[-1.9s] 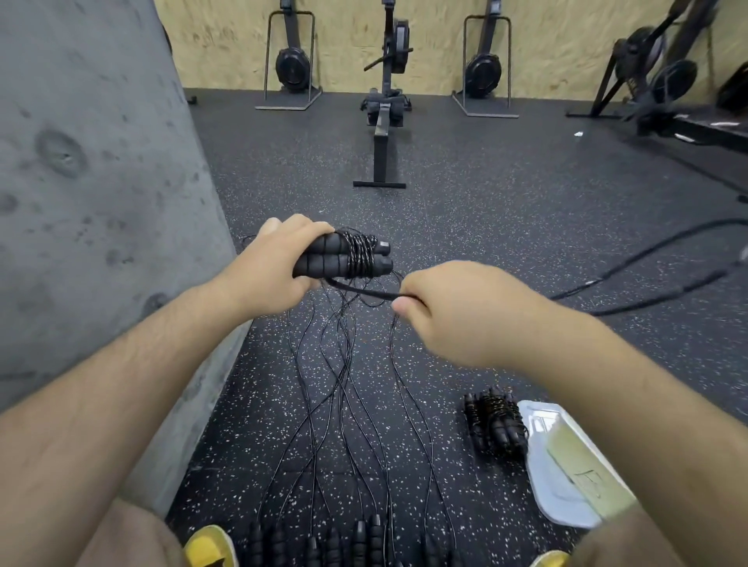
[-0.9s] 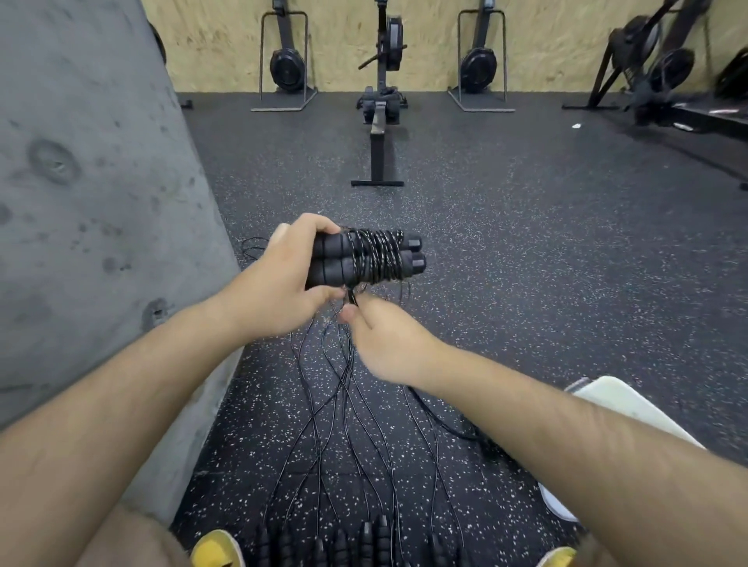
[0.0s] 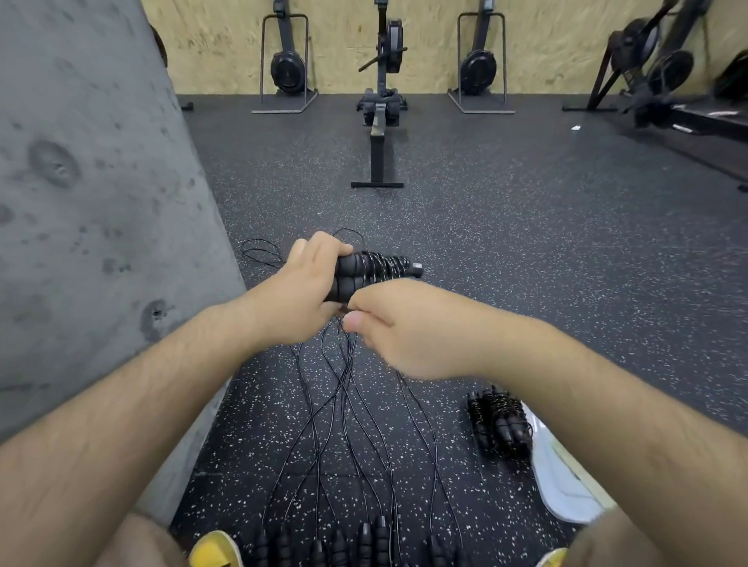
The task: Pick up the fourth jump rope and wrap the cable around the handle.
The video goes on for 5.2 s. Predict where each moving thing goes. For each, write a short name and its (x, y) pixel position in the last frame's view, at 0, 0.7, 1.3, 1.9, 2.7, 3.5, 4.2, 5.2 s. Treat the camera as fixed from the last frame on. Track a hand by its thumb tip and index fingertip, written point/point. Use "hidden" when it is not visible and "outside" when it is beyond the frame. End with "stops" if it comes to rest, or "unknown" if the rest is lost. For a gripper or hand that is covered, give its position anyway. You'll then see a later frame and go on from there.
black jump rope with foam handles: (367, 270) (392, 250) (328, 208) (341, 213) (344, 210) (354, 200) (366, 202) (370, 206)
left hand: (329, 299)/(340, 254) (380, 294)/(363, 226) (345, 236)/(311, 160) (341, 240)/(353, 194) (330, 249)/(353, 184) (336, 263)/(351, 172) (368, 264)/(363, 173) (371, 264)/(368, 176)
right hand: (348, 314)/(370, 336) (375, 300)/(360, 305) (345, 266)/(342, 256) (340, 252)/(339, 229) (365, 228)/(359, 182) (412, 243)/(392, 209) (421, 247)/(403, 219) (440, 244)/(407, 213)

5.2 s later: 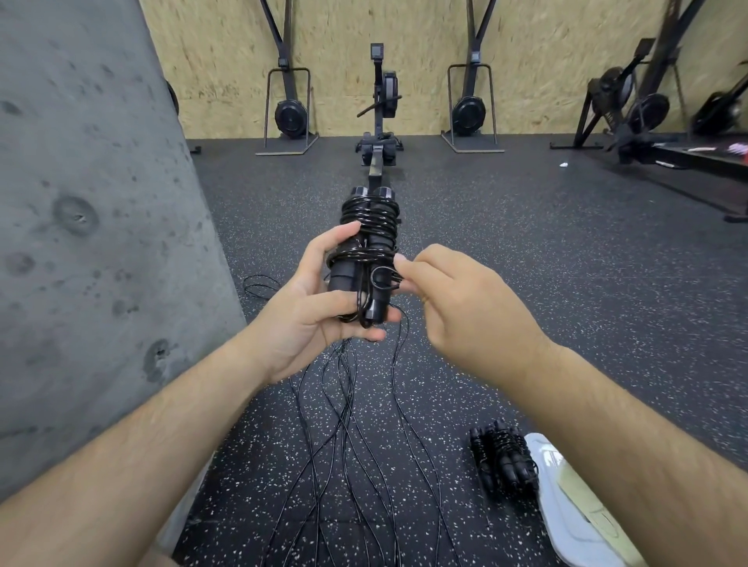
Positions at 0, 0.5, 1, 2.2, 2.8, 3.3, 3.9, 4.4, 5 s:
black jump rope with foam handles: (367, 255) (370, 253) (353, 254) (343, 259) (358, 269) (359, 341) (362, 366) (376, 338) (378, 283)
left hand: (369, 308)/(365, 229) (372, 297)/(367, 225) (352, 297)/(351, 227) (342, 311)/(350, 234) (348, 334)/(372, 261) (360, 354)/(393, 293) (364, 379)/(398, 345) (375, 357)/(403, 316) (374, 302)/(374, 269)
right hand: (432, 289)/(401, 260) (415, 300)/(392, 269) (370, 300)/(372, 268) (357, 289)/(350, 276) (347, 302)/(347, 298) (369, 328)/(375, 333) (375, 366)/(378, 352) (392, 323)/(399, 310) (390, 290)/(383, 289)

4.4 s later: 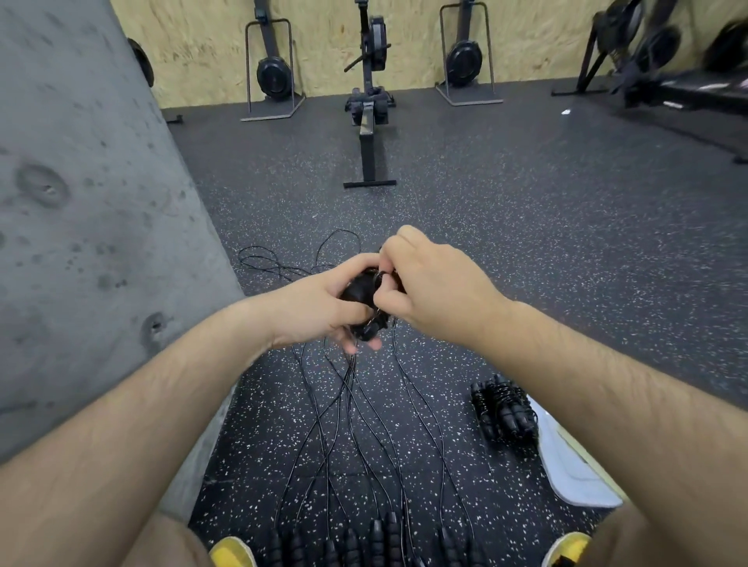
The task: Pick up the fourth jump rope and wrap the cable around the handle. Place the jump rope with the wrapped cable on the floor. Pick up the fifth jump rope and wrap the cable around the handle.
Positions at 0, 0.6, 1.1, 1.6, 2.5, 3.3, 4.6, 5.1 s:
black jump rope with foam handles: (367, 295) (366, 237) (373, 232) (447, 219) (461, 397) (465, 415) stops
black jump rope with foam handles: (459, 547) (459, 547) (459, 547) (459, 547) (459, 547) (459, 475) (417, 342) (388, 409)
left hand: (368, 314)/(395, 271) (362, 256)/(361, 222) (399, 273)/(378, 219) (446, 268)/(437, 199) (473, 416)/(455, 390) (430, 469)/(430, 468) (420, 289)/(431, 303) (411, 284)/(422, 293)
right hand: (383, 277)/(390, 264) (378, 242)/(371, 242) (399, 254)/(399, 231) (472, 257)/(467, 180) (476, 412)/(470, 382) (458, 476)/(456, 472) (428, 301)/(428, 319) (403, 237)/(406, 261)

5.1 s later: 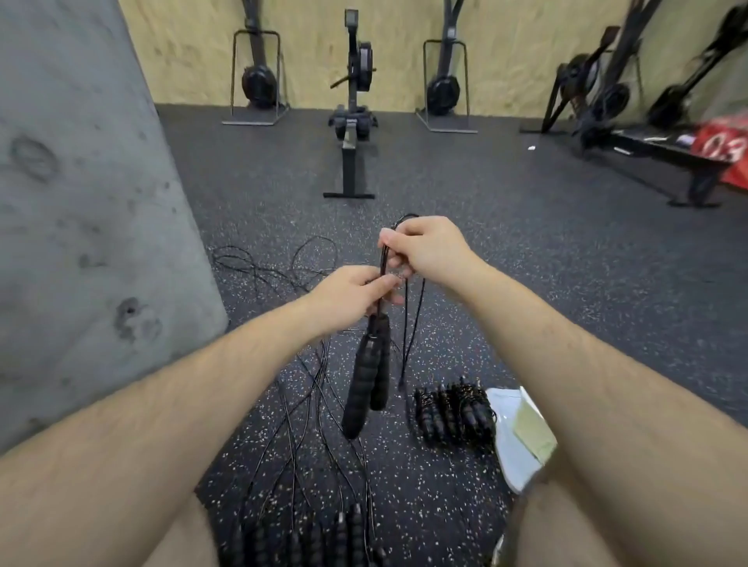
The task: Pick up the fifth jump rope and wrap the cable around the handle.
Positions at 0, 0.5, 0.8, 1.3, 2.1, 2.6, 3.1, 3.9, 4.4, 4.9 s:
black jump rope with foam handles: (369, 368) (355, 314) (356, 300) (356, 298) (358, 289) (365, 289) (372, 294) (355, 240) (352, 262) (350, 255)
left hand: (391, 276)/(399, 285) (380, 231)/(371, 249) (371, 229)/(371, 240) (370, 232)/(359, 226) (373, 263)/(362, 249) (377, 259)/(366, 246) (389, 265)/(385, 258) (356, 219)/(351, 243) (360, 291)/(345, 245) (363, 290)/(342, 247)
right hand: (386, 233)/(387, 255) (371, 266)/(367, 258) (355, 262)/(362, 270) (361, 248)/(370, 264) (377, 223)/(369, 235) (384, 219)/(376, 227) (388, 219)/(381, 228) (369, 285)/(374, 242) (373, 290)/(369, 256) (373, 272)/(378, 248)

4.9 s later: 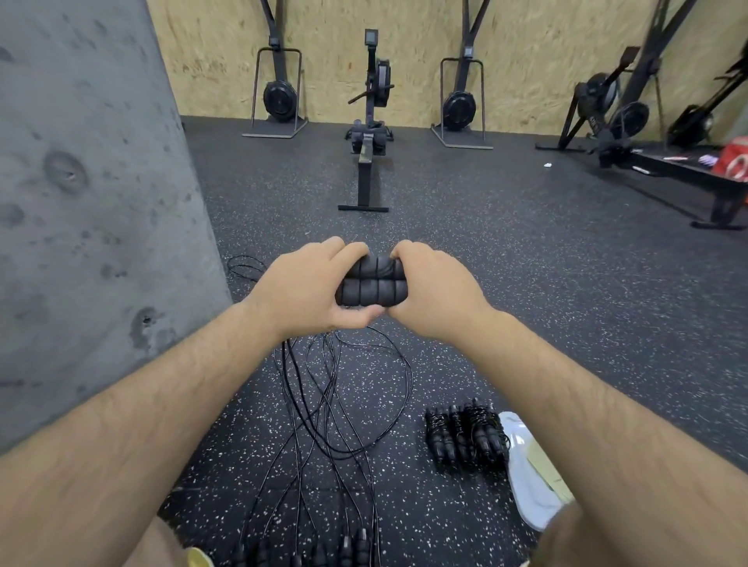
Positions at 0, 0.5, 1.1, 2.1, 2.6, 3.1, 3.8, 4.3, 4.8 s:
black jump rope with foam handles: (372, 282) (375, 280) (357, 265) (313, 253) (349, 265) (346, 261) (347, 291) (363, 265) (336, 238)
left hand: (379, 312)/(359, 267) (373, 314)/(373, 236) (369, 295)/(354, 235) (309, 281)/(302, 227) (341, 290)/(343, 227) (340, 291)/(332, 232) (343, 314)/(335, 270) (363, 294)/(356, 244) (337, 264)/(314, 218)
right hand: (390, 293)/(396, 269) (400, 288)/(399, 265) (370, 282)/(376, 243) (340, 280)/(331, 285) (405, 275)/(412, 268) (380, 262)/(383, 278) (394, 256)/(399, 266) (382, 274)/(367, 284) (356, 288)/(347, 312)

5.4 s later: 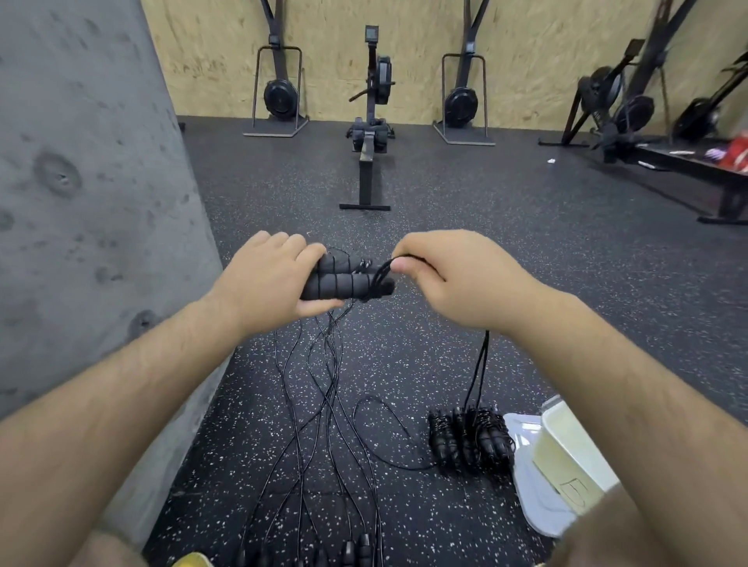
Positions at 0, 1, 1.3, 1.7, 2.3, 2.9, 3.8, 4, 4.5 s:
black jump rope with foam handles: (346, 279) (342, 249) (337, 260) (373, 304) (365, 255) (338, 266) (391, 272) (372, 247) (360, 261)
left hand: (340, 303)/(311, 263) (334, 270)/(308, 227) (330, 282)/(308, 241) (371, 329)/(366, 280) (369, 284)/(353, 243) (337, 286)/(319, 244) (392, 308)/(379, 249) (371, 280)/(348, 218) (344, 295)/(335, 238)
right hand: (399, 257)/(397, 265) (360, 292)/(362, 317) (379, 285)/(397, 301) (429, 245)/(414, 255) (372, 277)/(369, 294) (368, 293)/(379, 303) (388, 304)/(378, 305) (366, 291)/(352, 305) (358, 301)/(356, 324)

